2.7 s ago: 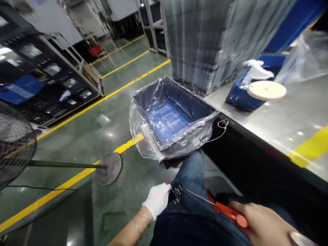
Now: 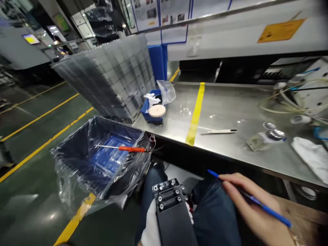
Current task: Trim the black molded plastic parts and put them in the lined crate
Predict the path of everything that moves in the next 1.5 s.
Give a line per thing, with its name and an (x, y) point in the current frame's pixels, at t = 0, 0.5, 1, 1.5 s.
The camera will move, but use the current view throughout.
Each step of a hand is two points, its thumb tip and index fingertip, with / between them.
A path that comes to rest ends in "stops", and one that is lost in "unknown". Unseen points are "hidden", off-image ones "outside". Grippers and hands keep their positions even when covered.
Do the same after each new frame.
blue deburring tool: (251, 199) (201, 216) (204, 224) (196, 229)
black molded plastic part: (173, 215) (171, 228) (175, 231) (174, 234)
left hand: (170, 199)/(183, 202) (160, 207)/(180, 216) (162, 207)/(183, 207) (164, 211)/(179, 211)
right hand: (227, 184)/(223, 179) (183, 202)/(177, 199) (186, 211)/(178, 208) (178, 216)/(171, 215)

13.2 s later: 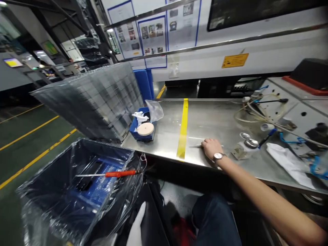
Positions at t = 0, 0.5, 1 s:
white-handled trimming knife: (204, 146) (180, 217) (195, 238)
left hand: (144, 213)/(152, 205) (155, 224)/(147, 203) unknown
right hand: (198, 145)/(200, 143) (190, 221)/(180, 213) (201, 231)/(194, 227)

